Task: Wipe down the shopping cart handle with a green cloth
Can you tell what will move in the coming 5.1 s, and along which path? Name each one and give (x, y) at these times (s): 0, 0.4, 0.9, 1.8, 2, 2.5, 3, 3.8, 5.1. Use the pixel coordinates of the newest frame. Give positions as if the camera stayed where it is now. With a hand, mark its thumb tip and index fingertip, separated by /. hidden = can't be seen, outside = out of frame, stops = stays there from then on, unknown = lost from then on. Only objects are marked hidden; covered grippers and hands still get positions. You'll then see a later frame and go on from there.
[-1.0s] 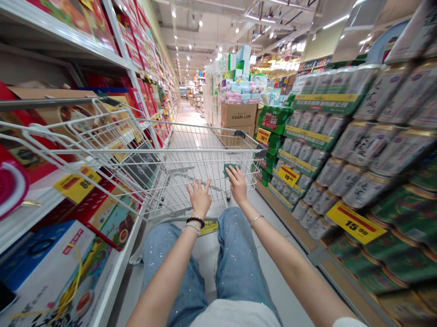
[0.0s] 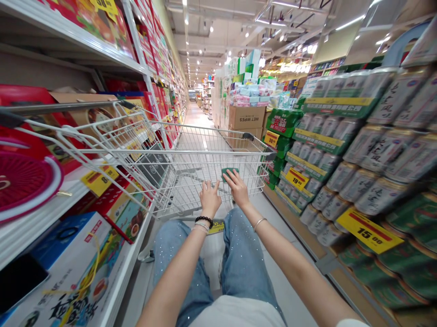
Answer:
green cleaning cloth: (230, 174) (229, 180) (224, 180) (220, 177) (208, 169) (207, 169) (202, 171) (200, 176) (192, 176)
left hand: (215, 196)/(218, 181) (211, 196)/(214, 182) (211, 196)/(214, 183) (192, 196)/(192, 183) (189, 199)/(191, 185) (190, 198)/(192, 185) (191, 199)/(192, 186) (189, 199)/(192, 185) (181, 202)/(184, 185)
right hand: (234, 184)/(222, 174) (231, 189)/(220, 179) (225, 189)/(214, 180) (225, 189)/(212, 178) (211, 182)/(199, 173) (211, 180)/(199, 172) (206, 184)/(194, 175) (200, 186)/(189, 180) (195, 187)/(183, 181)

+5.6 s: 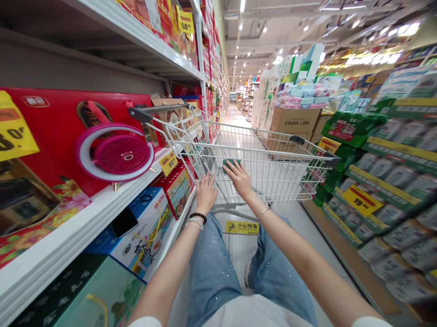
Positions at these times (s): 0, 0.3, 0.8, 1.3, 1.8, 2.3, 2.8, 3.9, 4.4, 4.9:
green cleaning cloth: (231, 165) (236, 180) (234, 172) (228, 168) (221, 161) (223, 161) (231, 181) (240, 170) (226, 175) (218, 169)
wire shopping cart: (243, 164) (245, 164) (245, 162) (247, 164) (245, 163) (247, 165) (246, 164) (255, 163) (251, 164) (252, 164)
left hand: (214, 189)/(213, 174) (214, 191)/(217, 179) (215, 193)/(217, 179) (217, 195)/(218, 180) (214, 194)/(217, 180) (213, 195)/(217, 181) (215, 195)/(219, 181) (209, 186)/(212, 173) (206, 171)/(207, 169) (207, 170)/(208, 170)
right hand: (235, 175)/(223, 167) (238, 187)/(227, 180) (233, 182)/(224, 174) (226, 178)/(218, 170) (221, 173)/(211, 165) (222, 173)/(212, 164) (234, 190)/(222, 183) (246, 185)/(235, 171) (230, 185)/(217, 177) (218, 181)/(208, 173)

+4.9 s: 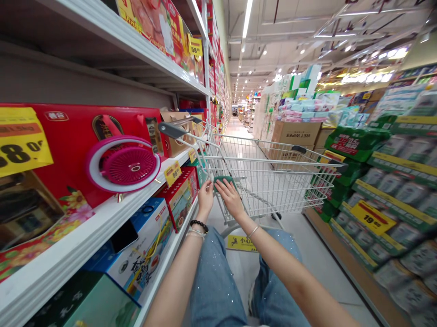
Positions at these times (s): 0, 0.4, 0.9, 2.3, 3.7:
green cleaning cloth: (224, 182) (220, 175) (227, 186) (219, 169) (215, 151)
wire shopping cart: (258, 177) (257, 179) (259, 179) hidden (267, 175)
right hand: (223, 194)/(214, 186) (224, 189)/(212, 181) (230, 196)/(218, 188) (217, 179)/(207, 169) (219, 165)/(205, 156)

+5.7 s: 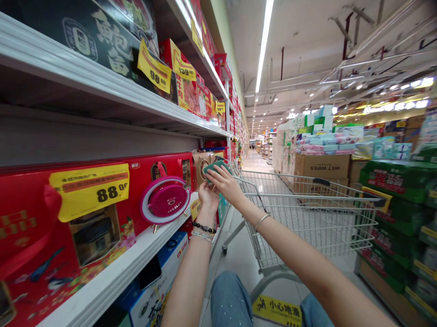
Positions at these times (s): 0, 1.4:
green cleaning cloth: (216, 170) (267, 203)
right hand: (213, 183)/(203, 176) (277, 217)/(260, 209)

